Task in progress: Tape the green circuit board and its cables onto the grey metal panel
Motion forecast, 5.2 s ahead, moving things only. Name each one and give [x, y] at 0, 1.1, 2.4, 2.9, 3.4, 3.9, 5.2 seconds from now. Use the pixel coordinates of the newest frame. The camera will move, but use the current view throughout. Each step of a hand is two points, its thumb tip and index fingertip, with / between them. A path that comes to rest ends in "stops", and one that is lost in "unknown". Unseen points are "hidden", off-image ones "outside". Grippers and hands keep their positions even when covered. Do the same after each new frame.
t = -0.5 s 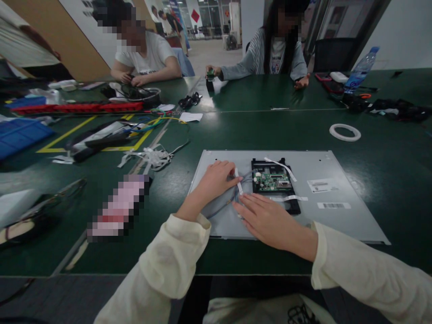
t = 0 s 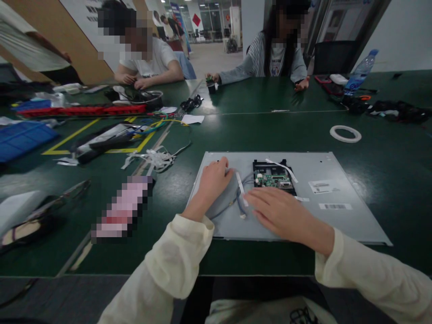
long white tape strip: [283, 167] [283, 167] [280, 167] [281, 167] [281, 166] [281, 166] [287, 144]
white tape roll: [346, 134] hidden [345, 121] stops

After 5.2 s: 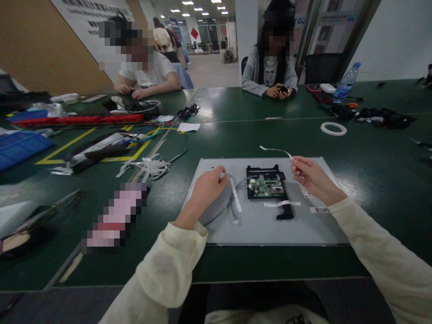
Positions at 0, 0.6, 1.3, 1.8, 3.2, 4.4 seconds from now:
grey metal panel: [271, 200] [271, 200] [271, 200] [271, 200] [271, 200] [284, 191]
long white tape strip: [278, 151] [270, 159] [276, 169] [275, 171] [275, 171] [331, 165]
left hand: [225, 176]/[226, 173] [254, 152]/[256, 161] [271, 158]/[272, 159] [271, 162]/[276, 160] [258, 159]/[266, 154] [237, 169]/[241, 163]
right hand: [292, 163]/[291, 164] [290, 173]/[287, 172] [288, 176]/[285, 166] [286, 179]/[283, 171] [294, 176]/[288, 172] [312, 173]/[309, 163]

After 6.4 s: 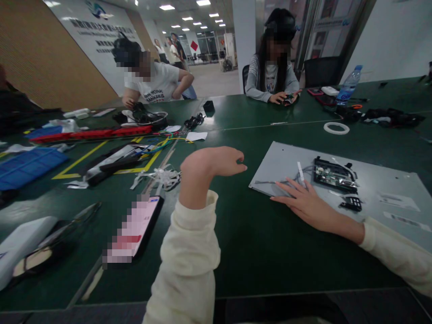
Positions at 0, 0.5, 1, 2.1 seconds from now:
grey metal panel: [344, 187] [375, 188] [380, 185] [361, 161]
left hand: [248, 169]/[245, 167] [282, 193]/[282, 185] [275, 197]/[278, 185] [275, 199]/[277, 186]
right hand: [291, 206]/[272, 199] [302, 184]/[287, 175] [317, 169]/[308, 160] [330, 160]/[330, 151]

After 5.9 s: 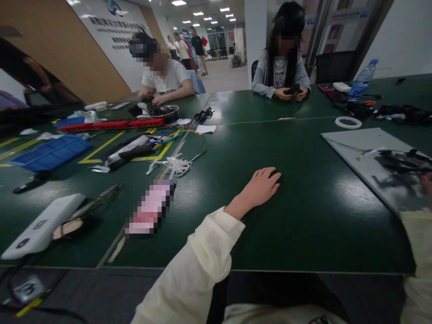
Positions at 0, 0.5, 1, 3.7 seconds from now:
green circuit board in black frame with cables: hidden hidden [392, 147] [275, 183]
left hand: [279, 186]/[282, 175] [279, 186]/[282, 175] [278, 185]/[282, 175] [260, 171]/[256, 170]

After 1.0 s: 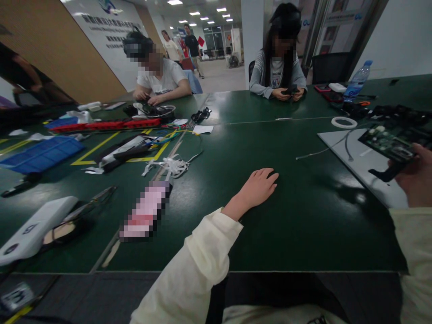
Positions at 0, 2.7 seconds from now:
green circuit board in black frame with cables: [388, 147] [273, 184]
left hand: [277, 186]/[280, 175] [258, 172]/[254, 171]
right hand: [413, 151]/[411, 146] [375, 151]/[370, 160]

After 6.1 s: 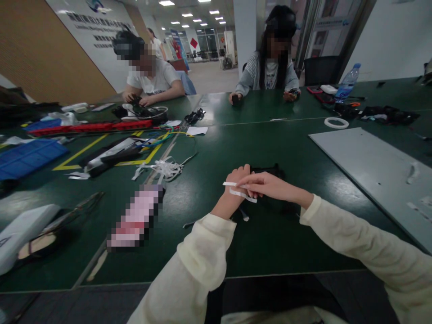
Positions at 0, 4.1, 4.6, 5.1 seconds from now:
grey metal panel: [381, 176] [381, 176] [381, 176] [376, 167]
white tape strip: [243, 195] [243, 196] [239, 194] [229, 191]
long white tape strip: [412, 173] [230, 172] [246, 174] [252, 178]
left hand: [253, 179]/[250, 175] [250, 178]/[252, 178] [254, 172]/[249, 162] [263, 199]/[264, 162]
right hand: [246, 186]/[236, 186] [246, 179]/[235, 170] [272, 159]/[266, 143] [341, 155]/[346, 152]

